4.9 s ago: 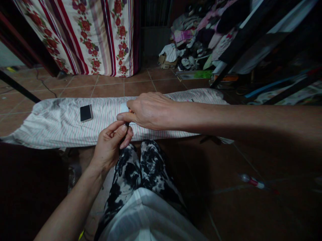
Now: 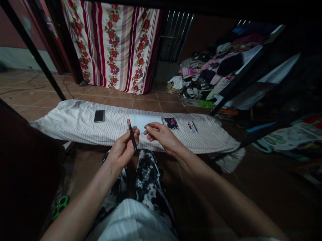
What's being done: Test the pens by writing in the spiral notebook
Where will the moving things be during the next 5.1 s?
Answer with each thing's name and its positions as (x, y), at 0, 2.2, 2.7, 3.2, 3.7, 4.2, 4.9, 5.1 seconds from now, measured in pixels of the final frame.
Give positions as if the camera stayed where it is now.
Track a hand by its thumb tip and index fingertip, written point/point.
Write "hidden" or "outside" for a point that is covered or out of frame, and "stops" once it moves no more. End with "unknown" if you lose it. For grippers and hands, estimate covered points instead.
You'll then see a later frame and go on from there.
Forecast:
black pen barrel: (133, 138) (151, 143) (147, 140) (146, 119) (138, 114) (136, 117) (144, 122) (144, 122)
orange and silver pen tip section: (129, 123) (147, 128) (142, 126) (145, 109) (137, 107) (136, 111) (147, 117) (147, 118)
right hand: (144, 127)/(145, 129) (154, 150)/(151, 148) (150, 145)/(147, 144) (146, 124)/(144, 124) (138, 120)/(137, 120) (142, 119)/(141, 122) (148, 114)/(147, 119) (147, 115)/(146, 119)

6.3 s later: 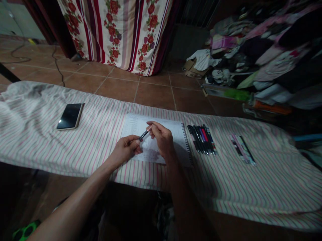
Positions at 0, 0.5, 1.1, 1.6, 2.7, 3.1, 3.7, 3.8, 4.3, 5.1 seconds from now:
right hand: (153, 125)/(147, 124) (151, 125)/(151, 127) (150, 125)/(152, 125) (151, 125)/(154, 121) (152, 126)/(155, 117) (151, 126)/(152, 123) (151, 126)/(152, 122) (150, 126)/(153, 123) (153, 128)/(153, 123) (153, 126)/(154, 120)

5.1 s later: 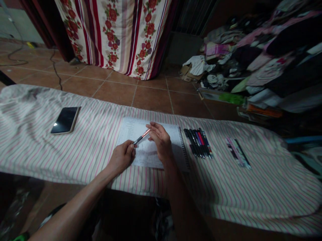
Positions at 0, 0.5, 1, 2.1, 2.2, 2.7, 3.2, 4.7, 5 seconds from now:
orange and silver pen tip section: (147, 133) (146, 133) (148, 132) (141, 136) (141, 135) (141, 135) (150, 131) (142, 135) (142, 134)
left hand: (134, 145)/(136, 149) (134, 145)/(137, 149) (137, 146)/(139, 142) (141, 141)/(138, 141) (141, 141)/(138, 142) (141, 142)/(138, 143) (142, 142)/(138, 144) (140, 142)/(140, 139) (140, 141)/(140, 138)
right hand: (149, 130)/(151, 124) (149, 129)/(151, 124) (150, 130)/(152, 123) (144, 131)/(145, 127) (144, 131)/(145, 127) (145, 131)/(145, 126) (155, 127)/(154, 124) (143, 134)/(140, 132) (144, 134)/(140, 130)

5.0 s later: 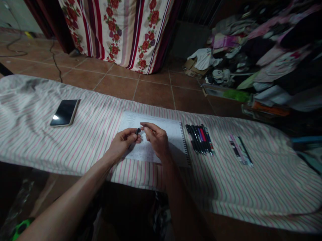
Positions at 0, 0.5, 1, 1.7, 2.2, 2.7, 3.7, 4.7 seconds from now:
black pen barrel: (137, 133) (135, 131) (129, 133) (114, 143) (114, 148) (117, 154) (118, 152) (118, 152)
orange and silver pen tip section: (142, 128) hidden hidden hidden hidden (134, 127) (131, 129) (130, 129)
left hand: (140, 135)/(141, 132) (138, 133)/(137, 122) (132, 133)/(132, 123) (119, 135)/(117, 125) (120, 140)/(119, 131) (124, 145)/(124, 136) (126, 145)/(126, 134) (126, 144)/(127, 134)
right hand: (145, 128)/(140, 124) (143, 128)/(139, 123) (139, 129)/(135, 124) (137, 130)/(136, 126) (133, 130)/(138, 124) (132, 128)/(137, 120) (131, 129)/(133, 121) (131, 130)/(131, 122)

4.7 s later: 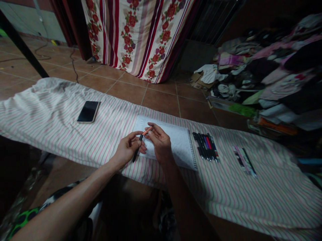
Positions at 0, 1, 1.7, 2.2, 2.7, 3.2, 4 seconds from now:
right hand: (149, 131)/(148, 125) (148, 131)/(148, 125) (147, 133)/(148, 127) (146, 133)/(147, 128) (146, 134)/(146, 128) (146, 134)/(147, 129) (143, 135)/(144, 130)

